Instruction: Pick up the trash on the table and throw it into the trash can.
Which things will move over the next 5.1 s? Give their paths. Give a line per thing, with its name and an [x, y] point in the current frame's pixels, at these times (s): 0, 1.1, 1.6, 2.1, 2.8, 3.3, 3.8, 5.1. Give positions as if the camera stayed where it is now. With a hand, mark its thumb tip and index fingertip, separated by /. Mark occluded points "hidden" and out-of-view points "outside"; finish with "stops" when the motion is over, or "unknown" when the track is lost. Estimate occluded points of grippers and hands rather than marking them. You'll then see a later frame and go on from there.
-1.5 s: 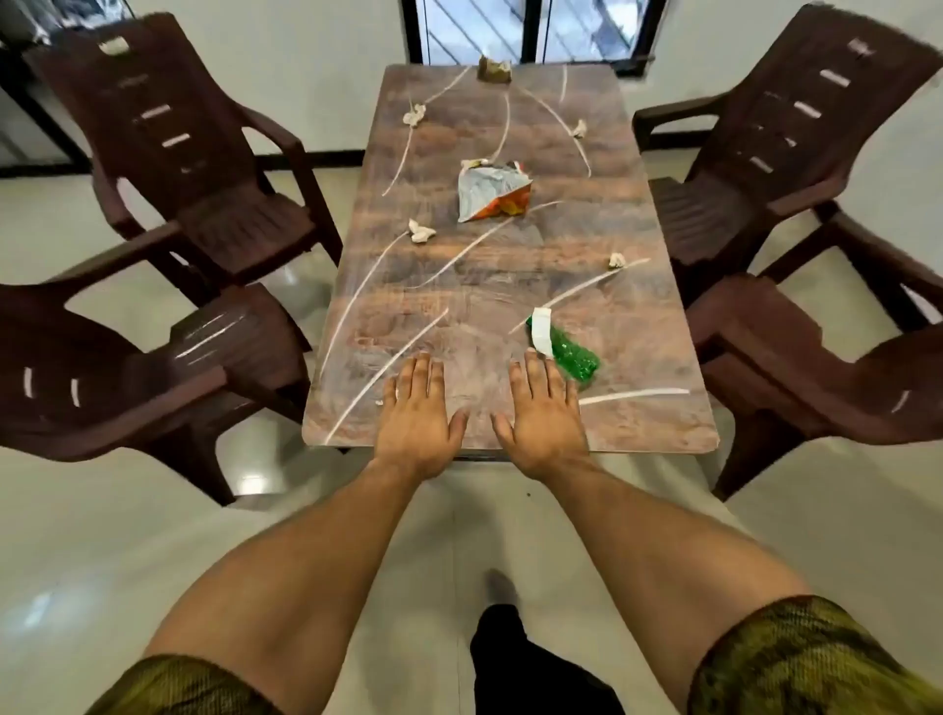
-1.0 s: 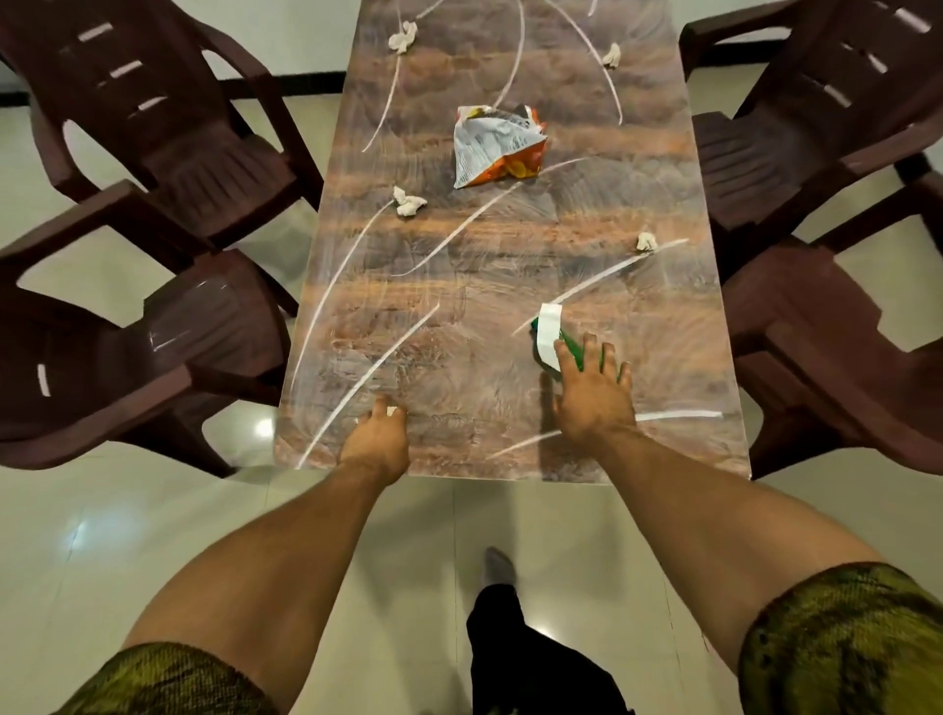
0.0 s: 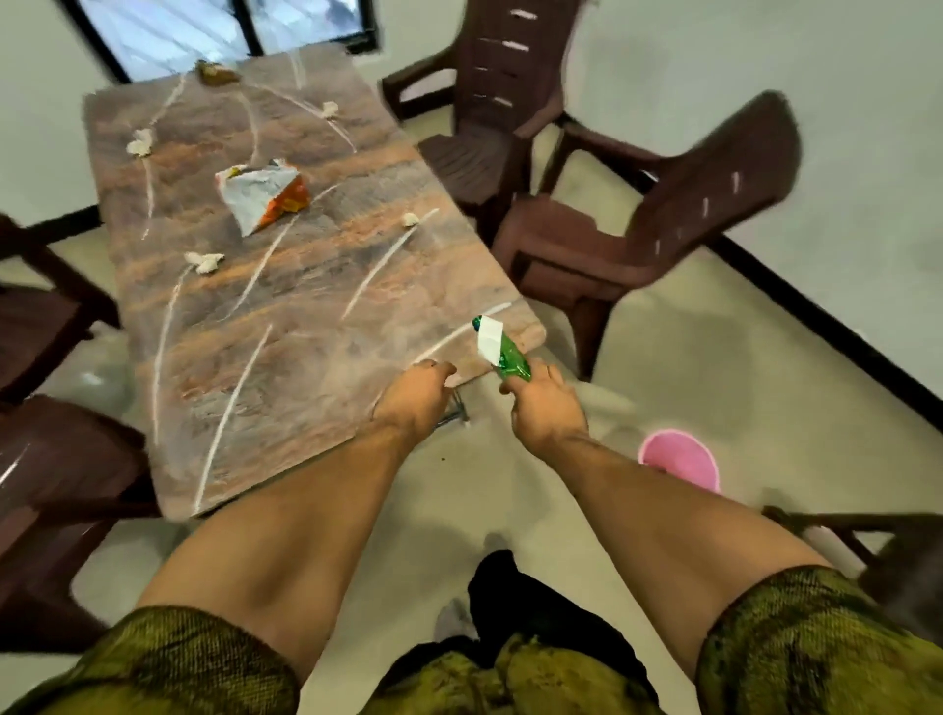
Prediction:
crushed green plastic bottle: [502, 349] [685, 493] [661, 479] stops
small crumpled white tissue: hidden hidden [680, 451] [695, 478] hidden hidden hidden hidden
left hand: [443, 389]/[450, 367] [709, 426]/[699, 418] [694, 451]/[685, 445] [700, 466]/[691, 447] [720, 450]/[701, 425] [606, 448]/[581, 413] [296, 474]/[265, 445] [191, 269]/[209, 258]
right hand: [522, 403]/[502, 385] [721, 482]/[728, 476] [696, 465]/[692, 468] [699, 474]/[699, 472] [726, 458]/[728, 441] [625, 451]/[624, 419] [326, 462]/[324, 421] [201, 235]/[226, 213]

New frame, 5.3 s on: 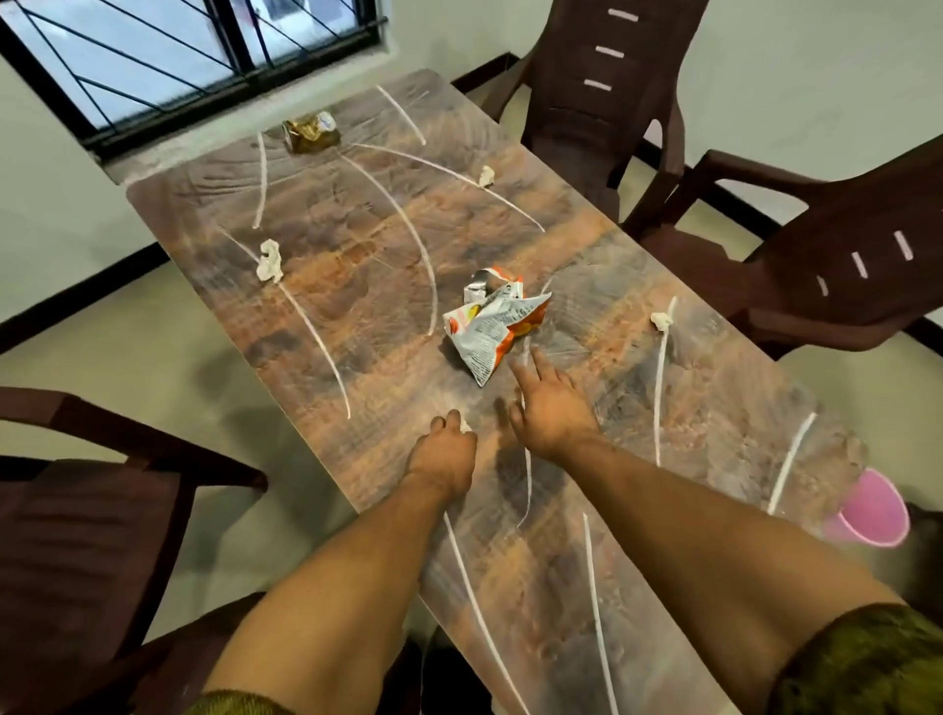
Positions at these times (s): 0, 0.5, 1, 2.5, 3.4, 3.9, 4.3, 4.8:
orange and silver snack bag: [495, 323] [513, 306] [600, 355] outside [878, 503] [860, 503] [841, 494] [859, 501]
crumpled white tissue: [464, 425] [425, 357] [560, 387] hidden [899, 444] [886, 466] [876, 483] hidden
left hand: [460, 462]/[462, 445] [420, 397]/[423, 361] [552, 436]/[557, 391] outside [920, 501]/[905, 476] [932, 507]/[916, 486] [887, 507]/[876, 485] [909, 515]/[906, 503]
right hand: [510, 399]/[515, 358] [462, 340]/[462, 308] [620, 450]/[616, 418] outside [914, 537]/[895, 501] [875, 518]/[868, 487] [867, 499]/[855, 485] [885, 503]/[879, 494]

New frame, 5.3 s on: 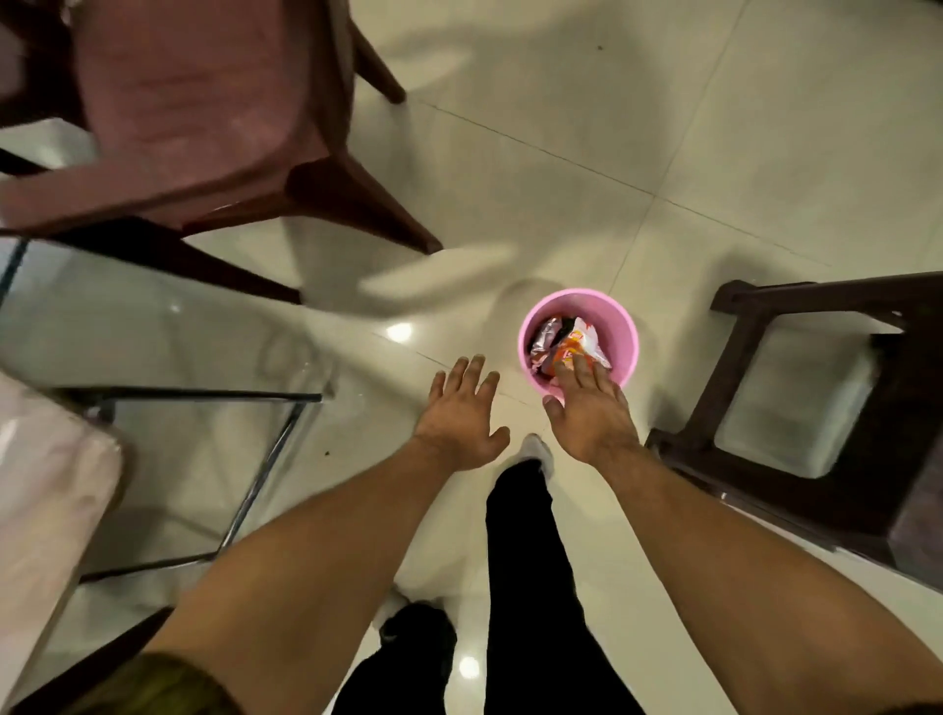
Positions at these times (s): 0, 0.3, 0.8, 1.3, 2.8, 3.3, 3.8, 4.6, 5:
left hand: [507, 428]/[490, 367] [387, 579]/[361, 481] outside outside outside outside outside outside outside
right hand: [552, 395]/[563, 355] [404, 536]/[433, 457] outside outside outside outside outside outside outside

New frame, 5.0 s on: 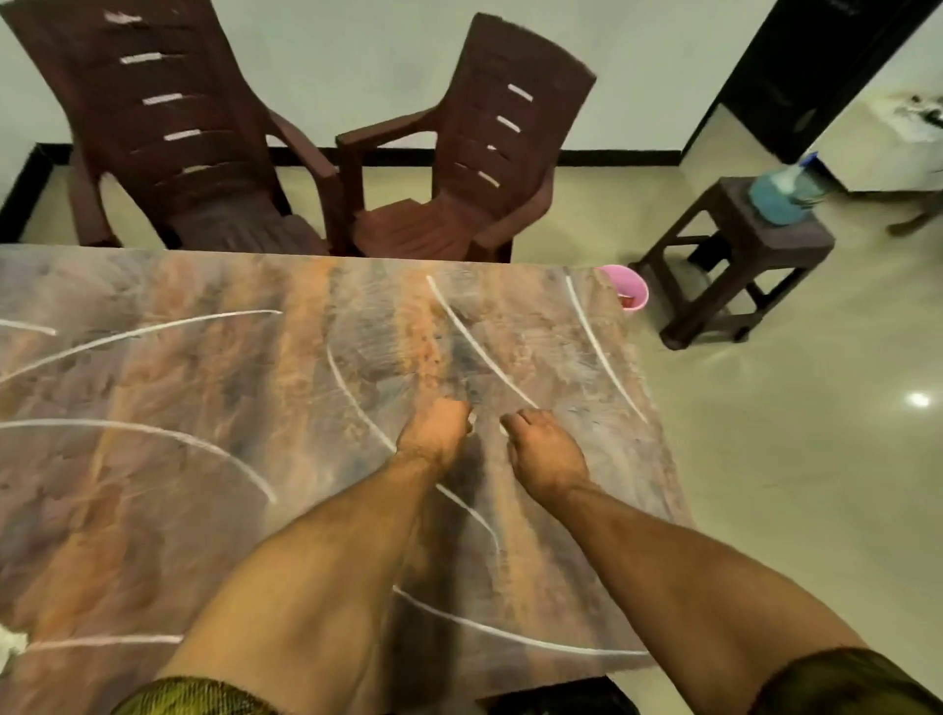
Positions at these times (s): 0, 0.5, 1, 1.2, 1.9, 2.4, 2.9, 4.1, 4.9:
left hand: [463, 430]/[463, 421] [628, 465]/[642, 441] [707, 468]/[711, 445] [760, 464]/[761, 449] [774, 311]/[745, 317] [687, 220]/[681, 212] [635, 240]/[627, 237] [630, 272]/[607, 268] [716, 335]/[678, 343]
right hand: [516, 441]/[505, 425] [694, 478]/[668, 455] [782, 493]/[742, 451] [846, 480]/[804, 438] [790, 314]/[779, 303] [740, 222]/[717, 208] [661, 241]/[645, 236] [632, 274]/[622, 265] [721, 332]/[687, 321]

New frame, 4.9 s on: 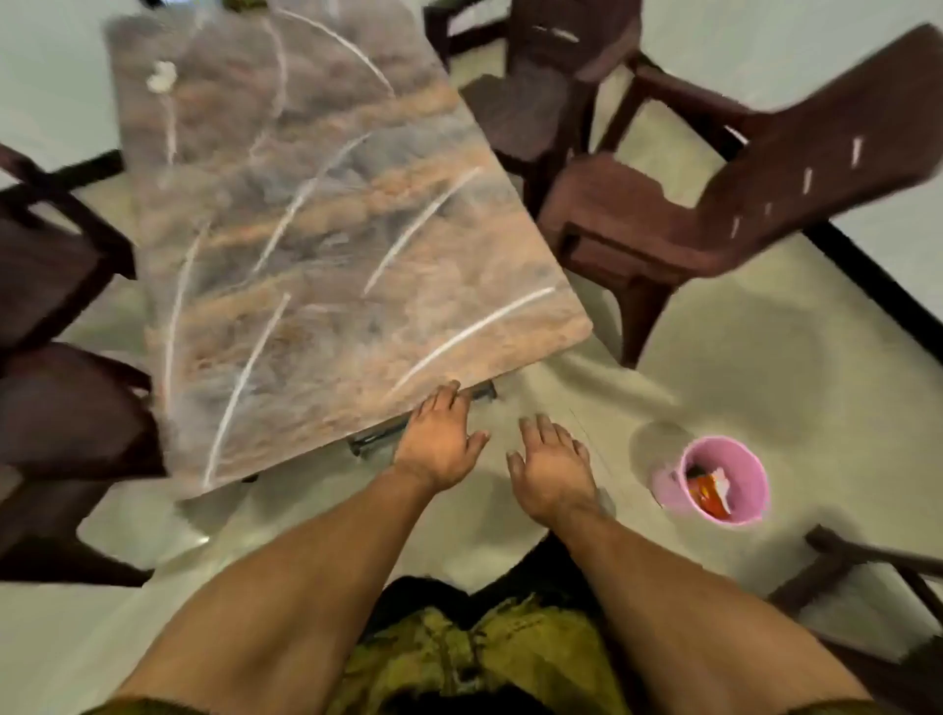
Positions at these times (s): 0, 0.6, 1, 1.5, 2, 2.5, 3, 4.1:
crushed gold can: [245, 4] [245, 4] [245, 4] [245, 4] [245, 4] [245, 4] outside [266, 167]
long crumpled white tissue: [162, 77] [162, 77] [162, 77] [162, 77] [162, 77] [166, 49] [169, 23] [221, 149]
left hand: [486, 428]/[464, 389] [143, 423]/[120, 392] [97, 324]/[99, 291] [159, 229]/[173, 198] [144, 87]/[160, 71] [159, 49]/[177, 59] [152, 3]/outside [208, 124]/[219, 129]
right hand: [511, 450]/[524, 416] [177, 420]/[192, 386] [99, 343]/[128, 311] [149, 247]/[186, 225] [142, 85]/[176, 78] [166, 8]/[193, 1] outside [222, 155]/[248, 147]

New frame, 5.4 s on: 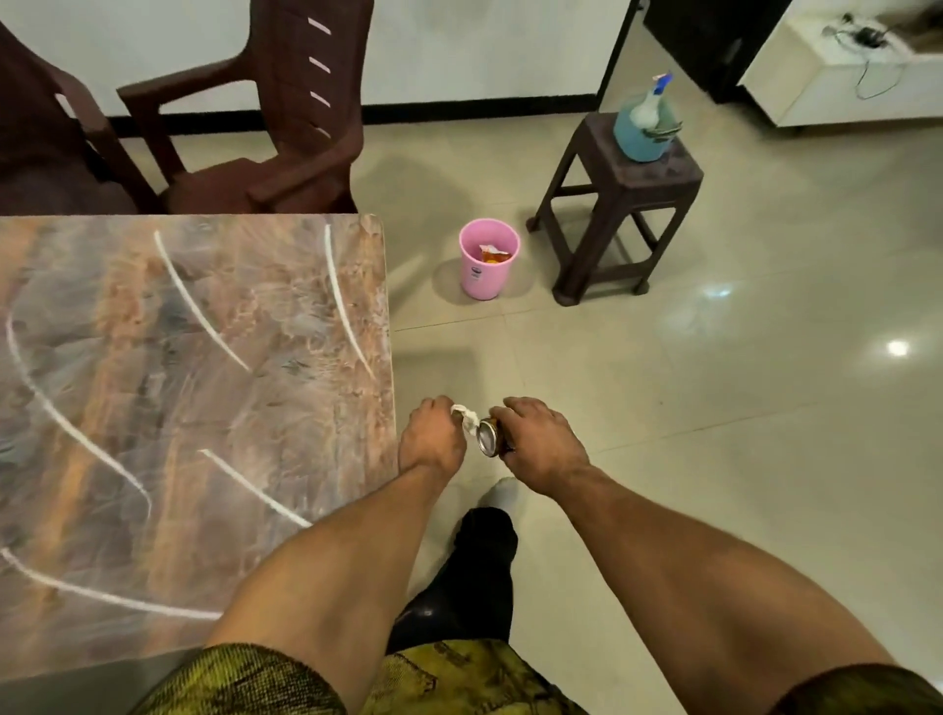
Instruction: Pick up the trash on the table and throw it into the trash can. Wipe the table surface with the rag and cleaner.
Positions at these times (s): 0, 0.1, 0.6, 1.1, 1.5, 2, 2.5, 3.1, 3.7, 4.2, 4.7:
crushed gold can: [495, 436] [502, 405] [528, 255] [523, 172] [498, 195] [477, 232] [472, 217] [472, 217] hidden hidden hidden
long crumpled white tissue: [466, 419] [470, 397] [478, 262] [482, 204] [483, 222] [467, 264] [478, 271] [473, 265] [473, 265] hidden hidden
left hand: [448, 412]/[453, 417] [447, 393]/[458, 393] [489, 242]/[478, 262] [488, 164]/[482, 175] [486, 179]/[482, 187] [468, 224]/[468, 231] [476, 223]/[472, 230] [480, 230]/[463, 227] [513, 172]/[491, 167] [631, 96]/[616, 83] [674, 94]/[658, 85]
right hand: [508, 446]/[493, 407] [515, 413]/[498, 377] [540, 260]/[527, 232] [532, 178]/[522, 158] [504, 201]/[497, 193] [480, 239]/[479, 234] [482, 229]/[477, 229] [483, 226]/[481, 216] [517, 169]/[511, 154] [636, 88]/[634, 70] [678, 111]/[673, 101]

